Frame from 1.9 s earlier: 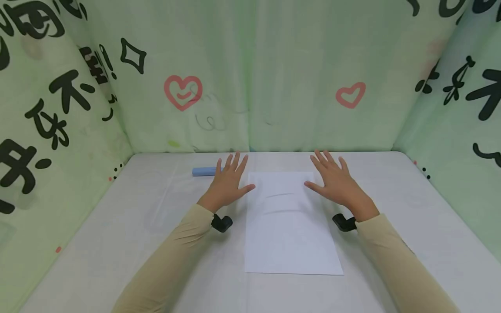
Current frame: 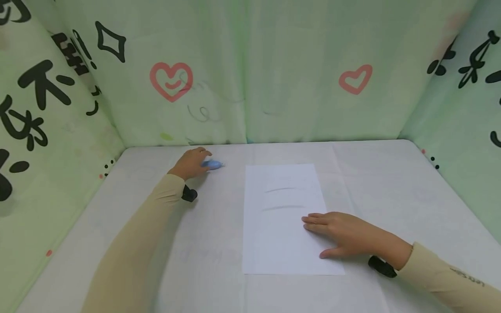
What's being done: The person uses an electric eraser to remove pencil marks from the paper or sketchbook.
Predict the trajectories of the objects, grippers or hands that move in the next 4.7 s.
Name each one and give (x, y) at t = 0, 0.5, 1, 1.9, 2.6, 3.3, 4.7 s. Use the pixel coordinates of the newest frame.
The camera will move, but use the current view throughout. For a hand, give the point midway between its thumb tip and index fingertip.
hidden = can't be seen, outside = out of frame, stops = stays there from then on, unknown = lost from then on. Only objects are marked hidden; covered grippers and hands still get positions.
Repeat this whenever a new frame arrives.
light blue electric eraser: (210, 164) (210, 164) (222, 159) (255, 175) (264, 180) (267, 177) (254, 184)
left hand: (218, 161) (214, 166) (225, 161) (254, 173) (266, 178) (265, 176) (255, 182)

